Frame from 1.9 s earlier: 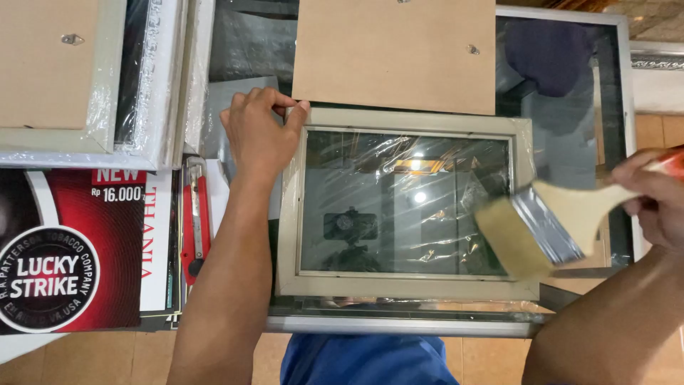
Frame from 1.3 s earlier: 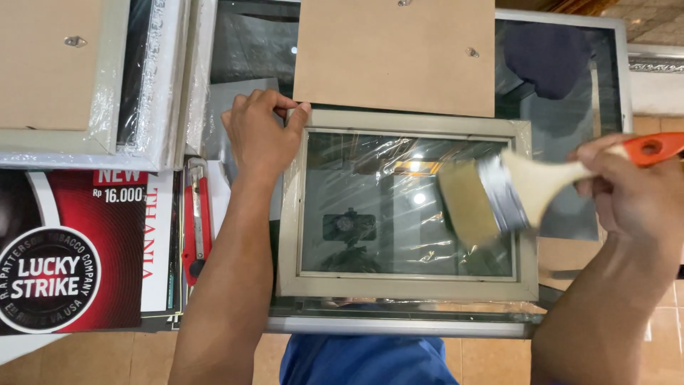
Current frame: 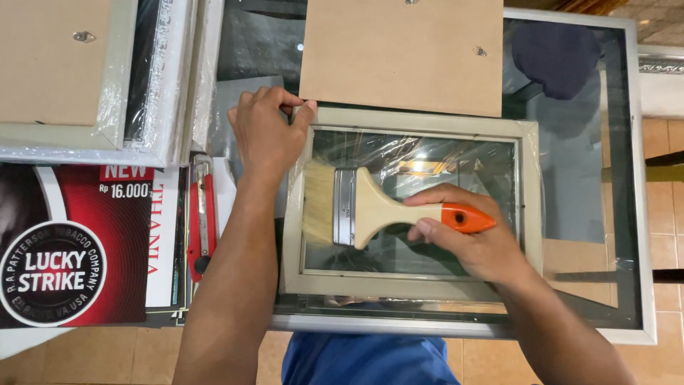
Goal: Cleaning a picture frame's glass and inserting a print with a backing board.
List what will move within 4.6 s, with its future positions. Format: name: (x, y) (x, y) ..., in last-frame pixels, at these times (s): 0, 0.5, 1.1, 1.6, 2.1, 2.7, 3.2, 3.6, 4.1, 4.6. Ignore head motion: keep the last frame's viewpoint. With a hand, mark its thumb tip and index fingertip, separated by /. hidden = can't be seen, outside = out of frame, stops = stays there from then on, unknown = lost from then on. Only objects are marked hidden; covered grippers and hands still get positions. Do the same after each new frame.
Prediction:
wide paintbrush with orange-tipped handle: (376, 210) (434, 223) (489, 175) (523, 159) (520, 160) (537, 177) (570, 184) (408, 205) (417, 211) (544, 185)
right hand: (416, 226)/(409, 200) (489, 214)/(469, 197) (558, 167)/(544, 156) (600, 153)/(589, 143) (598, 147)/(590, 144) (617, 158)/(599, 157) (656, 166)/(640, 160) (457, 202)/(447, 190) (467, 204)/(457, 192) (631, 159)/(612, 162)

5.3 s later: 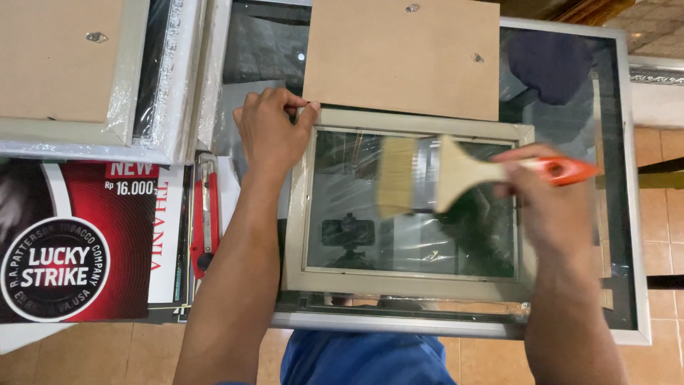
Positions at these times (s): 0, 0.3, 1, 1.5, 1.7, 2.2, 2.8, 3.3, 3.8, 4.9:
wide paintbrush with orange-tipped handle: (460, 173) (485, 176) (534, 170) (418, 191) (577, 170) (429, 203) (406, 214) (439, 182) (369, 237) (491, 258)
right hand: (513, 166)/(505, 157) (545, 170)/(542, 157) (603, 160)/(596, 156) (461, 193)/(454, 179) (660, 151)/(645, 155) (472, 195)/(465, 189) (447, 207)/(436, 201) (484, 179)/(478, 170) (381, 286)/(373, 274) (537, 301)/(515, 275)

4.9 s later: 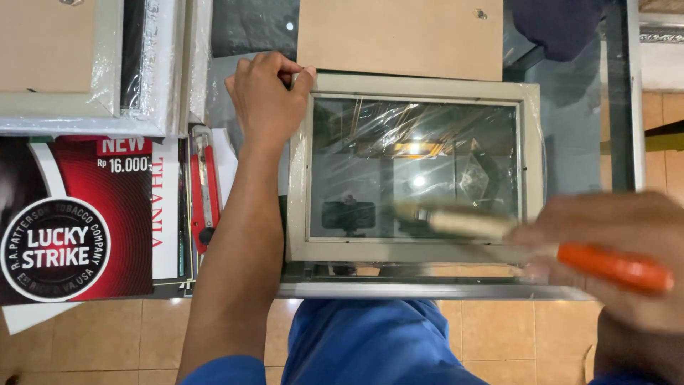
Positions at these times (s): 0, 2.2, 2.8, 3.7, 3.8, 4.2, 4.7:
wide paintbrush with orange-tipped handle: (492, 229) (565, 209) (526, 189) (448, 141) (454, 186) (484, 85) (391, 77)
left hand: (309, 72)/(300, 83) (423, 117)/(397, 79) (509, 203)/(499, 184) (430, 163)/(426, 148) (437, 203)/(427, 194) (449, 119)/(436, 109) (370, 102)/(365, 82)
right hand: (538, 270)/(516, 245) (635, 233)/(626, 212) (590, 140)/(560, 109) (477, 121)/(467, 103) (475, 123)/(464, 108) (485, 110)/(469, 97) (487, 100)/(473, 91)

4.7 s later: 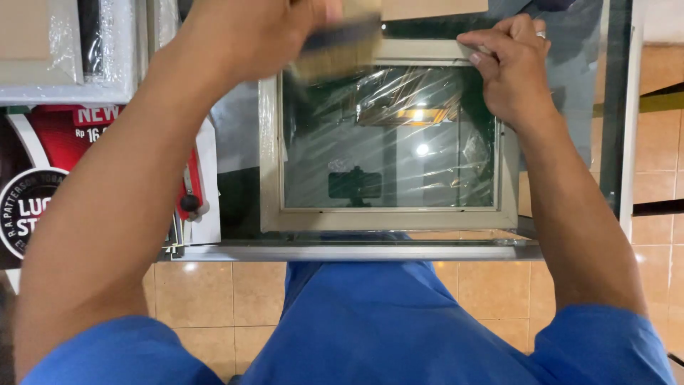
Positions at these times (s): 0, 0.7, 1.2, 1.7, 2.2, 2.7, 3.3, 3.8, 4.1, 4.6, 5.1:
wide paintbrush with orange-tipped handle: (342, 16) (494, 48) (593, 78) (591, 64) stops
dark navy cloth: outside outside outside outside (445, 62) (434, 107) (499, 56) (394, 68) (282, 71) (435, 71) (337, 93)
left hand: (330, 51)/(325, 28) (487, 46)/(484, 13) (409, 48)/outside (343, 11)/outside (411, 50)/(442, 45) (409, 56)/(446, 63) (261, 37)/(257, 28) (266, 33)/(261, 28) (270, 33)/(270, 28) (267, 34)/(269, 29) (273, 28)/(271, 29)
right hand: (479, 50)/(463, 39) (489, 75)/(514, 19) (605, 85)/(617, 71) outside (417, 99)/(443, 33) (426, 119)/(458, 54) (531, 41)/(507, 33) (407, 81)/(420, 63) (293, 86)/(302, 58) (449, 87)/(468, 63) (355, 111)/(360, 84)

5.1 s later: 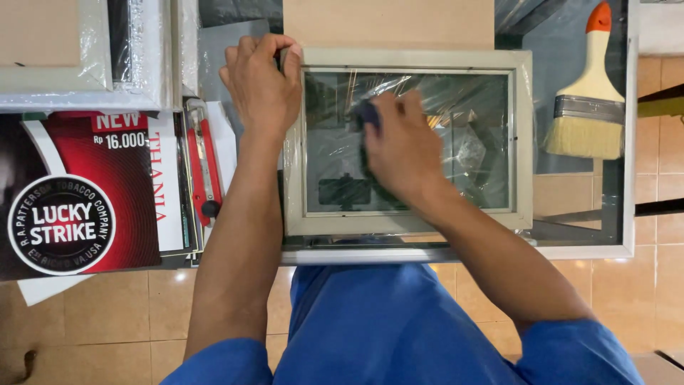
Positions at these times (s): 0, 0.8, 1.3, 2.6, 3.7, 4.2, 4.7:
dark navy cloth: (369, 113) (375, 148) (346, 129) (502, 93) (508, 97) (420, 177) (438, 178)
right hand: (372, 128)/(379, 102) (377, 165)/(389, 136) (347, 145)/(357, 118) (492, 98)/(504, 83) (509, 107)/(504, 94) (439, 192)/(412, 187) (454, 197)/(432, 191)

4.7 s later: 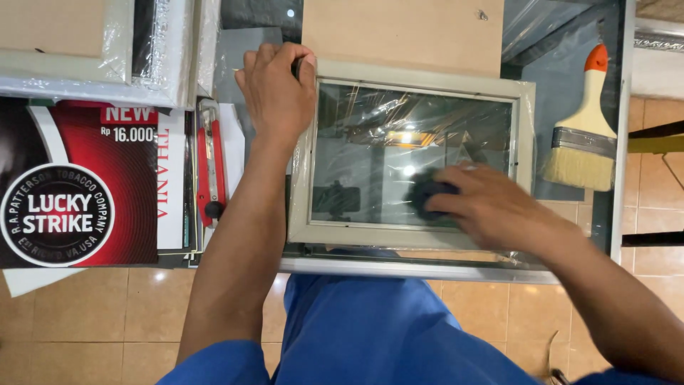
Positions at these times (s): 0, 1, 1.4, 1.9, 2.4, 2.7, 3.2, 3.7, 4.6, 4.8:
dark navy cloth: (438, 196) (458, 133) (352, 116) (420, 113) (331, 169) (328, 121) (348, 191) (364, 200) (402, 96) (401, 149)
right hand: (453, 215)/(432, 207) (452, 144)/(474, 114) (356, 128)/(366, 104) (418, 124)/(427, 103) (333, 184)/(334, 167) (332, 128)/(341, 110) (350, 191)/(357, 171) (364, 200)/(373, 184) (407, 106)/(415, 99) (404, 159)/(413, 140)

